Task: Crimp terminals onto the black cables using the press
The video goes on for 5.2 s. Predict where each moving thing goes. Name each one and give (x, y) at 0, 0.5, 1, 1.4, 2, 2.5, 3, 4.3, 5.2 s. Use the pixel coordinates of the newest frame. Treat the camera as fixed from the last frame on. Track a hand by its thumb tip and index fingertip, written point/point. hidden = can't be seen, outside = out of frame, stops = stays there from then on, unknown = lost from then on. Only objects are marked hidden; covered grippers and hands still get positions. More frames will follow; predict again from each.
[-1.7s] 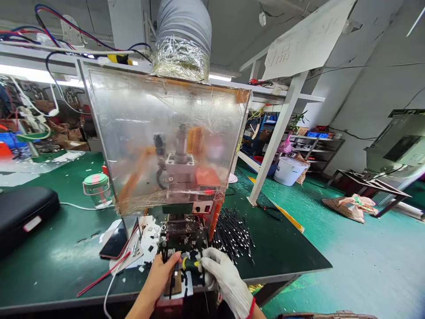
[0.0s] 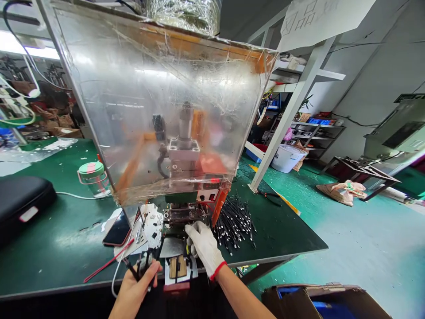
bunch of black cables: (138, 269) (158, 256) (174, 245) (172, 240) (171, 259) hidden hidden outside outside
right hand: (186, 225)/(188, 233) (219, 215)/(222, 221) (207, 264)/(204, 279) (206, 270)/(202, 284) (204, 261)/(198, 269) (196, 292)/(198, 299) (199, 316)/outside outside outside

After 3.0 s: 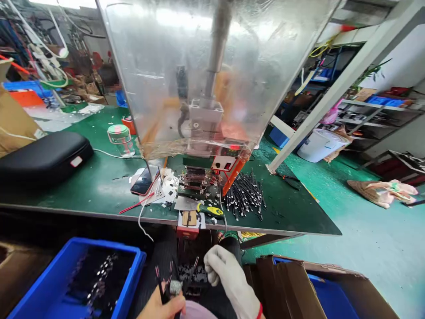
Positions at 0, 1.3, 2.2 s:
bunch of black cables: hidden (170, 290) (166, 316)
right hand: (206, 253)/(208, 264) (191, 258)/(193, 268) (190, 262)/(190, 265)

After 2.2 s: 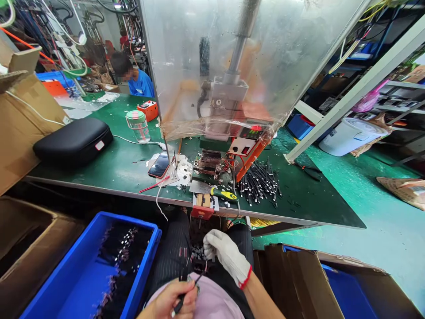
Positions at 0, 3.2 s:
bunch of black cables: (183, 279) (157, 276)
left hand: (194, 282)/(184, 304) (146, 280)/(151, 284)
right hand: (203, 239)/(203, 241) (165, 267)/(170, 271)

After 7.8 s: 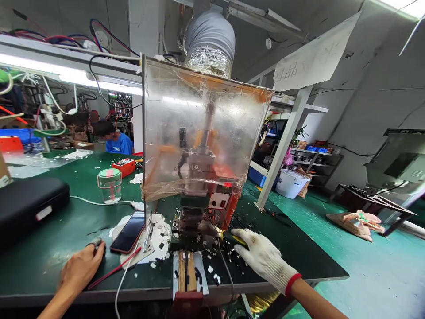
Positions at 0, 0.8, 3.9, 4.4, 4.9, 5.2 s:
scraper with yellow-green handle: (224, 234) (220, 231) hidden hidden hidden (211, 264)
right hand: (240, 246)/(233, 234) (230, 238)/(225, 230) (190, 244)/(189, 251) (190, 237)/(190, 246) (190, 239)/(188, 246) (223, 250)/(219, 254)

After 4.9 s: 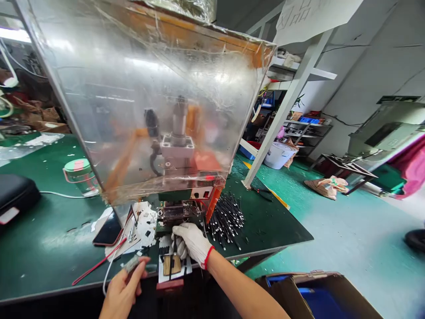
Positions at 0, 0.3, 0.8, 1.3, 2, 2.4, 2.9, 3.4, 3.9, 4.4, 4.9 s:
black cable: (172, 260) (173, 257) (176, 261) (172, 264) (137, 267) (140, 270) hidden hidden hidden hidden hidden
black cable: hidden hidden hidden (187, 262) (178, 252) (171, 261) (177, 265) (180, 267) hidden hidden hidden
small bunch of black cables: hidden hidden hidden hidden hidden hidden hidden hidden (173, 254) (139, 270) (131, 278)
black cable: hidden hidden hidden hidden hidden hidden hidden hidden (230, 232) (175, 257) (172, 261)
left hand: (146, 263)/(148, 260) (174, 239)/(172, 239) (186, 232)/(181, 244) (181, 234)/(177, 251) (141, 267)/(143, 278) (144, 267)/(145, 281) unknown
right hand: (173, 229)/(171, 237) (206, 237)/(202, 239) (241, 227)/(238, 230) (184, 242)/(184, 248) (175, 227)/(175, 234) (176, 227)/(177, 234) (201, 296)/(202, 303) (230, 221)/(228, 222) (227, 220)/(224, 226) (175, 234)/(174, 243) (174, 231)/(172, 240)

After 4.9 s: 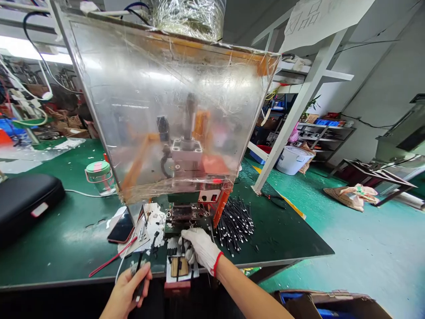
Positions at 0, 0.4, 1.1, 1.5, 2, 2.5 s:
small bunch of black cables: (141, 275) (149, 269) (153, 249) (171, 243) (152, 255) (131, 273)
black cable: hidden hidden hidden hidden (212, 266) (185, 255)
left hand: (150, 261)/(151, 280) (164, 267)/(160, 287) (168, 249)/(162, 259) (186, 238)/(184, 250) (165, 247)/(165, 264) (146, 260)/(145, 278)
right hand: (182, 232)/(179, 241) (185, 237)/(188, 244) (241, 237)/(239, 235) (241, 230)/(240, 228) (207, 241)/(209, 246) (182, 233)/(184, 238)

